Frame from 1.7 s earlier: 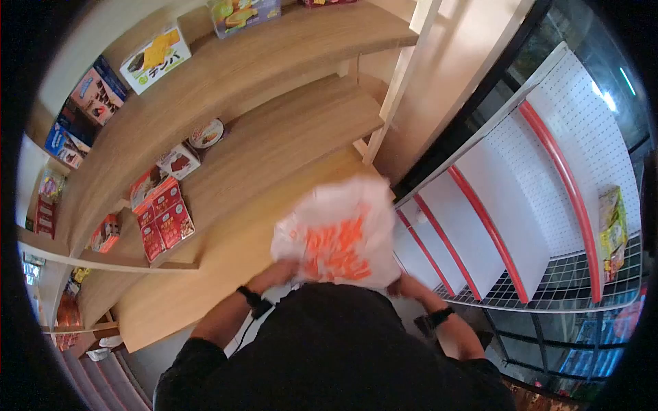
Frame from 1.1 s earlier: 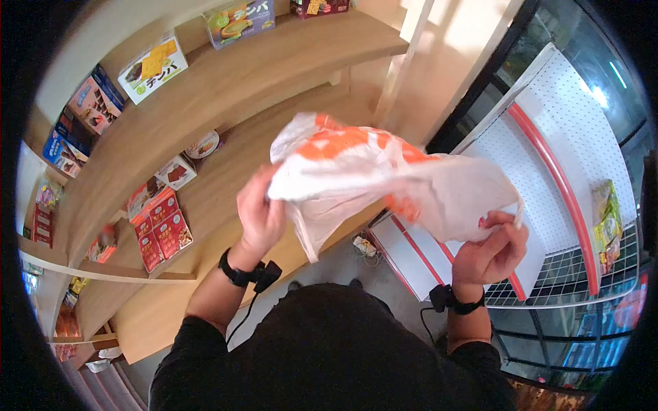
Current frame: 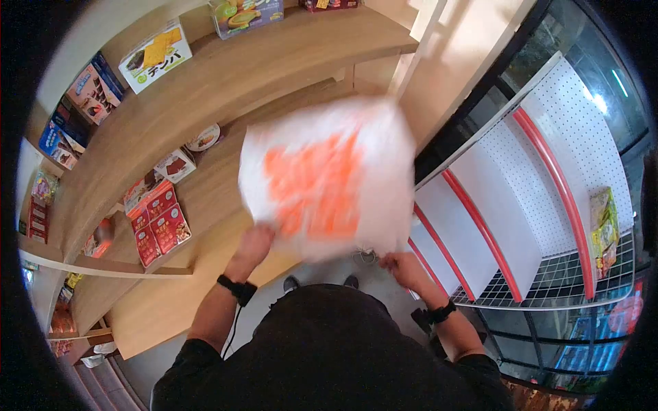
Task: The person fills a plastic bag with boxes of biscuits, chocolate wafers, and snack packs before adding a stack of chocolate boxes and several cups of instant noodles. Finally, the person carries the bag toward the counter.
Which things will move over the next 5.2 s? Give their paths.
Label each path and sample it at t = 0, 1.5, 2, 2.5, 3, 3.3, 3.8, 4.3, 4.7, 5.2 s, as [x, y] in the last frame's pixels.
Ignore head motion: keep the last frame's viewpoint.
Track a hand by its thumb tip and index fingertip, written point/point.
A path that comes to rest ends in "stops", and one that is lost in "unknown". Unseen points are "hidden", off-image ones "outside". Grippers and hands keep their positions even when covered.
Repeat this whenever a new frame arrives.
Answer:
white plastic bag with orange print: [327, 180] [268, 215] [293, 189] [281, 219] [281, 208] [283, 204] [286, 204] [285, 203] [274, 207] [279, 198]
dark maroon biscuit boxes: [331, 4] [331, 4] [331, 4] [331, 4] [331, 4] [331, 4] outside outside [331, 139] [273, 231]
left hand: [265, 238]/[269, 234] [209, 240]/[217, 235] [239, 224]/[239, 212] [241, 238]/[239, 227] [229, 230]/[230, 226] [229, 227]/[231, 223] [228, 230]/[228, 225] [232, 230]/[232, 226] [234, 228]/[235, 224] [238, 225]/[239, 218]
right hand: [391, 265]/[383, 264] [359, 178]/[354, 171] [347, 157]/[342, 138] [281, 210]/[279, 208] [300, 223]/[287, 214] [319, 139]/[288, 120] [337, 0]/outside [342, 5]/outside [306, 119]/[305, 81] [287, 236]/[271, 214]

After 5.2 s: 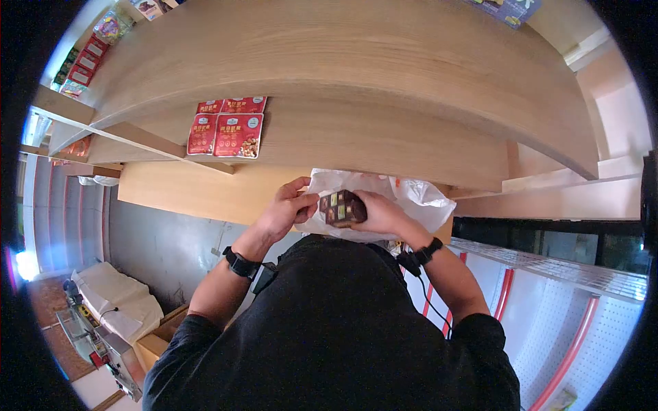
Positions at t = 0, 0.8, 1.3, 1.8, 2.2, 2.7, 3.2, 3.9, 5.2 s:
white plastic bag with orange print: [378, 200] [346, 204] [341, 207] [344, 201] [349, 210] [343, 211] [341, 208] [327, 216] [337, 204]
dark maroon biscuit boxes: [342, 209] [333, 200] [323, 197] [316, 199] stops
lavender lemon biscuit boxes: [508, 9] [508, 9] [508, 9] [508, 9] [508, 9] outside [492, 10] [334, 198] [349, 203]
left hand: [317, 196]/[322, 187] [295, 204]/[301, 196] [295, 200]/[301, 192] [282, 189]/[288, 179] [286, 186]/[292, 176] [279, 191]/[285, 183] [283, 192]/[288, 182] [282, 194]/[286, 179] [288, 203]/[293, 190]
right hand: [353, 227]/[353, 194] [331, 191]/[332, 185] [321, 194]/[329, 179] [353, 245]/[344, 218] unknown

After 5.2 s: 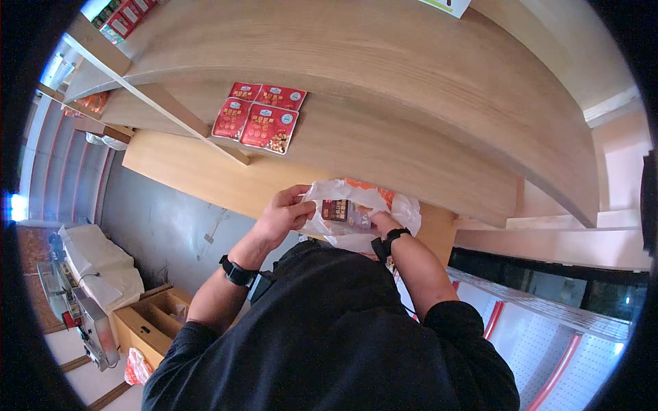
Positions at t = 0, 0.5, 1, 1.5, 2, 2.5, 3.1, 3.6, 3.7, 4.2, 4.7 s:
white plastic bag with orange print: [360, 214] [364, 216] [365, 216] [365, 217] [364, 222] [361, 222] [302, 206] [346, 209] [348, 210] [351, 212] [357, 212]
lavender lemon biscuit boxes: [359, 216] [359, 214] [359, 215] [346, 213] stops
white seaweed cracker boxes: [448, 6] [448, 6] [448, 6] [448, 6] [448, 6] outside [392, 230] [337, 208] [336, 208] [383, 215] [381, 222]
left hand: [314, 204]/[319, 192] [317, 203]/[322, 191] [313, 202]/[317, 186] [292, 187]/[295, 175] [293, 191]/[298, 179] [294, 194]/[299, 179] [293, 192]/[296, 177] [298, 193]/[302, 180] [301, 194]/[305, 181] [294, 198]/[298, 184] [306, 205]/[311, 190]
right hand: [356, 212]/[358, 215] [359, 221]/[363, 216] [364, 214]/[361, 210] [410, 259]/[406, 234] outside outside [419, 229]/[461, 141] [351, 232]/[352, 192] [343, 228]/[346, 197] [379, 203]/[391, 208] [388, 217]/[382, 218]

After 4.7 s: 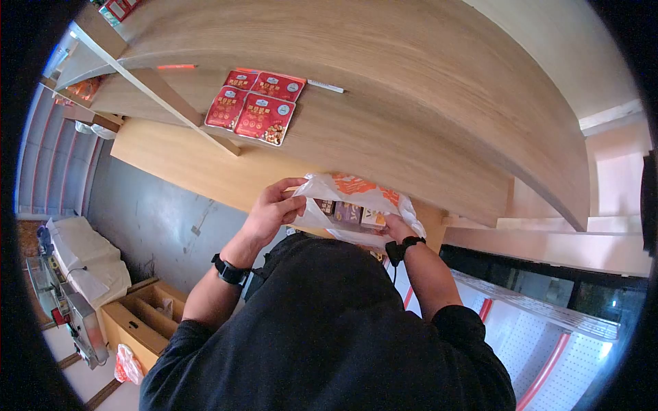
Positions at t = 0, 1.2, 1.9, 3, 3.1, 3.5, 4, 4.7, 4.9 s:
white plastic bag with orange print: [357, 209] [362, 206] [368, 206] [350, 205] [349, 209] [337, 208] stops
white seaweed cracker boxes: [373, 218] [373, 213] [358, 207] stops
pink and blue wafer roll boxes: outside outside outside outside outside outside outside hidden [115, 69]
left hand: [303, 200]/[308, 184] [294, 185]/[297, 168] [265, 172]/[268, 152] [259, 191]/[245, 164] [257, 194]/[242, 170] [254, 189]/[250, 163] [191, 186]/[203, 162] [170, 173]/[177, 154] [151, 181]/[147, 135]
right hand: [380, 213]/[373, 213] [383, 216]/[390, 207] [423, 250]/[431, 209] [336, 236]/[336, 219] [329, 239]/[328, 223] [340, 232]/[344, 218] unknown

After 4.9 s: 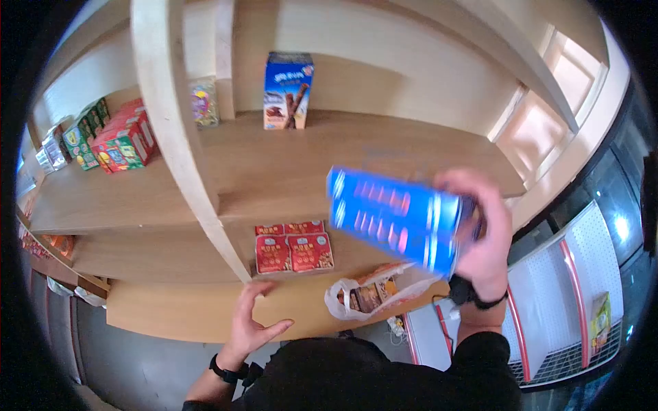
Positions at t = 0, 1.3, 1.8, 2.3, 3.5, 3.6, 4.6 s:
white plastic bag with orange print: [375, 293] [375, 293] [394, 286] [385, 287] [388, 283] [386, 283] [378, 290]
pink and blue wafer roll boxes: [396, 219] [409, 257] [371, 301] [347, 303] [352, 299] [354, 294] [354, 294]
left hand: [293, 323]/[272, 286] [361, 301]/[344, 288] [361, 288]/[359, 286] [367, 293]/[366, 293] [363, 291]/[360, 290] [359, 291]/[357, 290] [349, 299]/[347, 296]
right hand: [421, 236]/[447, 185] [407, 272]/[413, 254] [381, 308]/[376, 289] [344, 300]/[343, 300] [362, 301]/[355, 298] [370, 298]/[363, 296] [345, 192]/[345, 177]

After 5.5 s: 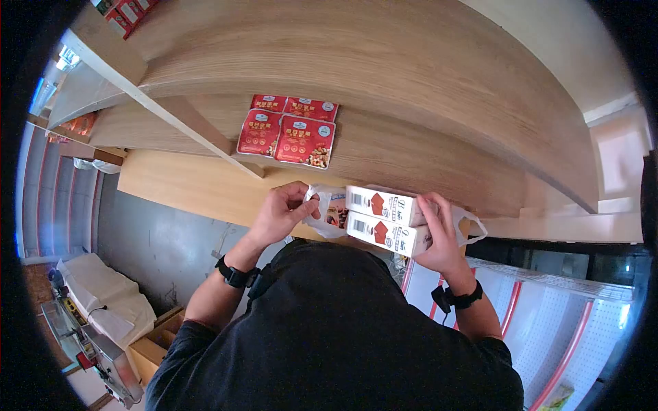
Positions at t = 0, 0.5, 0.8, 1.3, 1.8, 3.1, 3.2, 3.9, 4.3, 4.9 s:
white chocolate boxes: [386, 220] [385, 215] [372, 215] [365, 213] stops
purple snack boxes with plate picture: hidden hidden hidden hidden hidden [401, 128] [399, 154] [398, 216] [397, 218] [394, 223]
left hand: [316, 203]/[316, 204] [323, 205]/[323, 206] [320, 207]/[320, 206] [321, 203]/[321, 200] [320, 204]/[320, 201] [310, 213]/[310, 209] [310, 212]/[311, 208] [321, 210]/[321, 207] [322, 212]/[323, 207] [299, 201]/[302, 198]
right hand: [404, 243]/[419, 197] [390, 227]/[383, 193] [377, 220]/[367, 193] [367, 211]/[377, 192] [368, 222]/[370, 213] [410, 141]/[429, 124] [409, 169]/[420, 152] [400, 210]/[401, 214] [401, 220]/[411, 219] [413, 238]/[416, 222]

